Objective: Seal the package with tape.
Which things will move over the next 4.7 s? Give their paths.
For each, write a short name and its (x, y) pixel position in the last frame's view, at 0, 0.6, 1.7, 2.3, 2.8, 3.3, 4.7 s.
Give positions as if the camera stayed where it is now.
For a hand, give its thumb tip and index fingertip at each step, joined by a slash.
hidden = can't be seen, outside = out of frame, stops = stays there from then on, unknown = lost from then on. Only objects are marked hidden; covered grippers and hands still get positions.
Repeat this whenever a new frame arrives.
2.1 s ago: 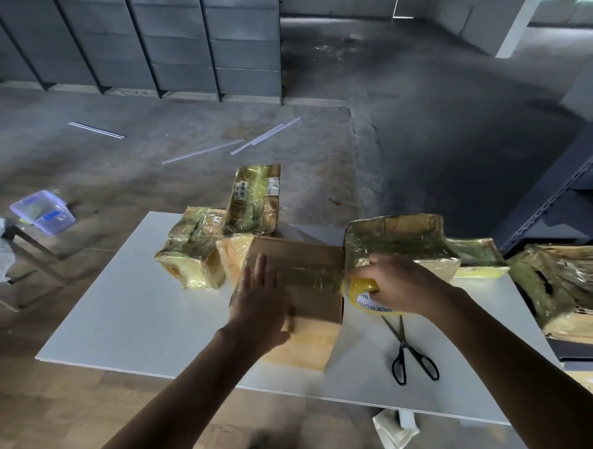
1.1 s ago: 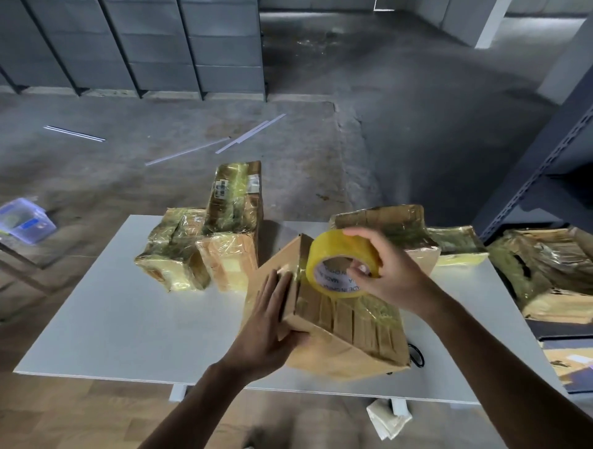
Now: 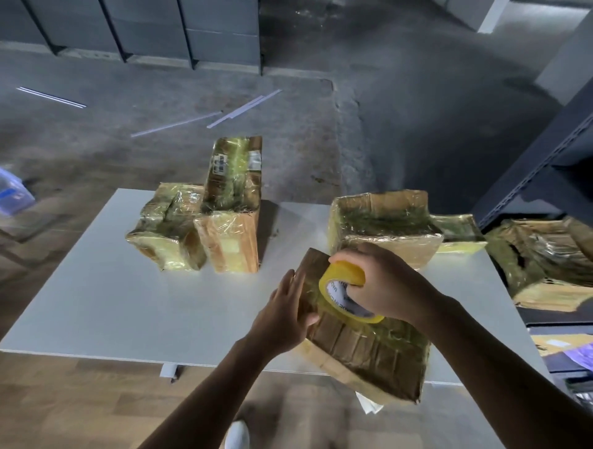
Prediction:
large brown cardboard box: (359, 333) (315, 313) (315, 304) (313, 301) stops
yellow tape roll: (350, 293) (310, 282) (399, 305) (399, 298) (427, 321) (421, 325) (416, 327)
left hand: (317, 314)/(304, 264) (272, 297)/(255, 259) (273, 292)/(258, 258) (331, 346)/(322, 264) (332, 345)/(323, 268) (331, 343)/(318, 268) (295, 341)/(285, 271)
right hand: (345, 286)/(329, 254) (307, 285)/(289, 253) (392, 298)/(359, 271) (394, 299)/(380, 265) (409, 304)/(379, 282) (402, 313)/(377, 283) (401, 314)/(377, 284)

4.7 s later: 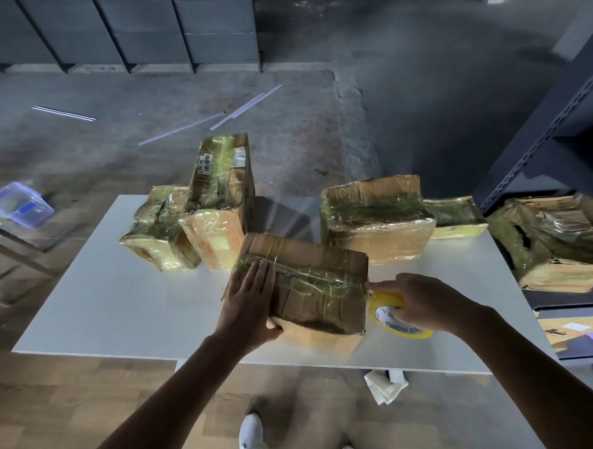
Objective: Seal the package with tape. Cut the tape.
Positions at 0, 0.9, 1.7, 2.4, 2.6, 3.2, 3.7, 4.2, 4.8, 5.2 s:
large brown cardboard box: (299, 290) (297, 283) (269, 287) stops
yellow tape roll: (398, 315) (394, 314) (374, 304) (360, 307) (358, 307) (368, 300) stops
black-handled scissors: (417, 316) (417, 316) (417, 316) (417, 316) (417, 316) (408, 311) (397, 307) (398, 305) (379, 313) (376, 333)
left hand: (281, 334)/(269, 265) (347, 331)/(359, 274) (323, 333)/(343, 287) (342, 333)/(344, 292) (320, 352)/(342, 291) (328, 334)/(348, 282) (319, 355)/(336, 296) (326, 337)/(345, 285) (326, 337)/(347, 283) (324, 327)/(345, 276)
right hand: (387, 302)/(361, 273) (386, 307)/(366, 273) (374, 314)/(357, 290) (363, 315)/(358, 279) (367, 315)/(361, 285) (421, 330)/(422, 304) (413, 316)/(416, 306) (411, 320)/(417, 315) (376, 322)/(377, 331) (379, 336)/(370, 353)

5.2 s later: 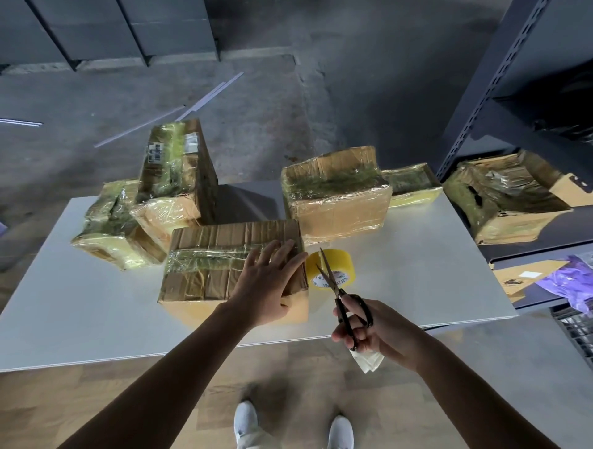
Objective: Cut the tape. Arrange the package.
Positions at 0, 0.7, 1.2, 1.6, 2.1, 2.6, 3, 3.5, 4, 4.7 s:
yellow tape roll: (331, 268) (331, 268) (331, 268) (331, 268) (331, 268) (331, 268) (331, 268) (331, 268) (330, 265) (350, 258)
black-handled scissors: (340, 298) (325, 297) (316, 293) (319, 288) (325, 287) (360, 269) (386, 274) (379, 271) (379, 277) (379, 277)
left hand: (291, 300)/(306, 249) (291, 304)/(306, 252) (291, 303)/(307, 251) (290, 305)/(306, 252) (290, 303)/(306, 252) (291, 304)/(306, 252) (291, 305)/(306, 253) (289, 311)/(303, 258) (289, 309)/(304, 256) (320, 300)/(312, 259)
right hand: (339, 299)/(334, 316) (322, 298)/(314, 316) (309, 293)/(304, 308) (312, 292)/(309, 307) (315, 295)/(320, 313) (349, 278)/(350, 287) (381, 284)/(390, 293) (378, 282)/(390, 277) (343, 269)/(355, 268) (369, 265)/(381, 270)

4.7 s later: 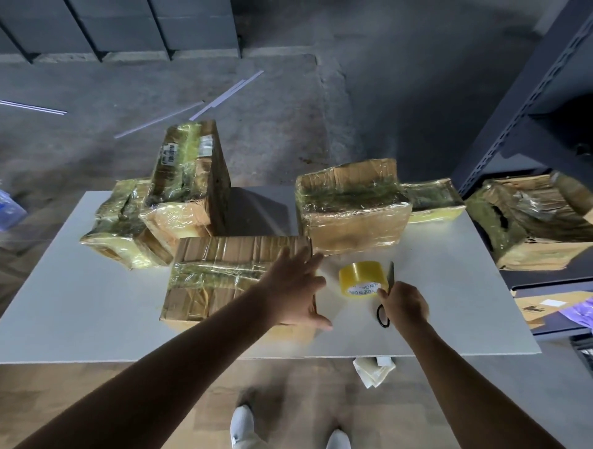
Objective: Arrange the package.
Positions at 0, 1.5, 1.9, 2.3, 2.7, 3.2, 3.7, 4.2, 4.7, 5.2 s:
large brown cardboard box: (240, 287) (242, 287) (248, 288) (254, 289) (260, 288) (259, 287) (259, 279) (260, 308) (273, 261) (331, 204)
yellow tape roll: (362, 279) (392, 265) (412, 282) (407, 284) stops
left hand: (328, 324)/(322, 278) (269, 275)/(253, 244) (278, 277)/(258, 248) (311, 295)/(308, 257) (222, 273)/(194, 252) (244, 280)/(185, 249) (209, 275)/(204, 276) (164, 282)/(193, 291) (163, 243)/(193, 239) (236, 179)/(247, 189)
right hand: (382, 286)/(394, 292) (401, 276)/(401, 289) (421, 289)/(417, 305) (342, 259)/(337, 266) (307, 257)/(315, 274) (244, 275)/(284, 229) (298, 248)/(322, 253) (320, 281)/(316, 279) (337, 211)/(329, 222) (405, 159)/(392, 167)

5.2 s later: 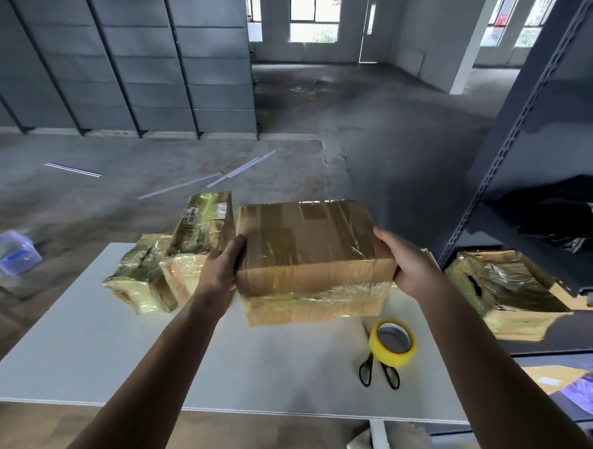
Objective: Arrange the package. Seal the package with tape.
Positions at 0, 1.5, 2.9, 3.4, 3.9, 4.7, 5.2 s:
large brown cardboard box: (315, 261) (344, 218) stops
narrow taped box with white labels: (199, 239) (199, 239) (220, 297) (232, 307) (229, 308) (228, 301) (228, 301)
left hand: (242, 237)/(249, 245) (263, 217)/(256, 219) (206, 301)/(201, 318) (233, 299)/(236, 288) (227, 300)/(232, 295) (361, 322)/(363, 315) (360, 353)/(365, 344)
right hand: (370, 230)/(363, 235) (299, 212)/(303, 201) (233, 285)/(255, 277) (252, 290)/(266, 287) (255, 283)/(264, 278) (365, 315)/(356, 319) (382, 348)/(386, 336)

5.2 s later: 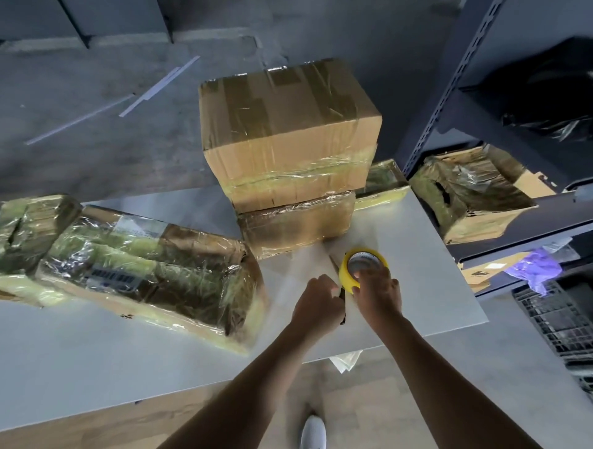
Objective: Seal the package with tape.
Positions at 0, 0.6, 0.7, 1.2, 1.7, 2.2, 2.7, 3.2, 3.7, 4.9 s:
yellow tape roll: (363, 270) (318, 259) (298, 252) (200, 232) (168, 244) (152, 230) (121, 232) (118, 232) (141, 225) (133, 241)
left hand: (332, 300)/(337, 287) (310, 240)/(299, 224) (286, 236)/(267, 221) (188, 238)/(180, 245) (137, 233)/(137, 246) (76, 240)/(134, 226) (57, 247)/(55, 242) (54, 254)/(63, 240) (82, 257)/(119, 233) (80, 232)/(107, 235)
right hand: (354, 283)/(357, 268) (323, 264)/(325, 252) (307, 259)/(305, 247) (210, 264)/(197, 248) (174, 280)/(178, 254) (176, 226)/(178, 209) (156, 224)/(156, 181) (158, 216)/(141, 196) (165, 231)/(155, 222) (166, 230)/(163, 183)

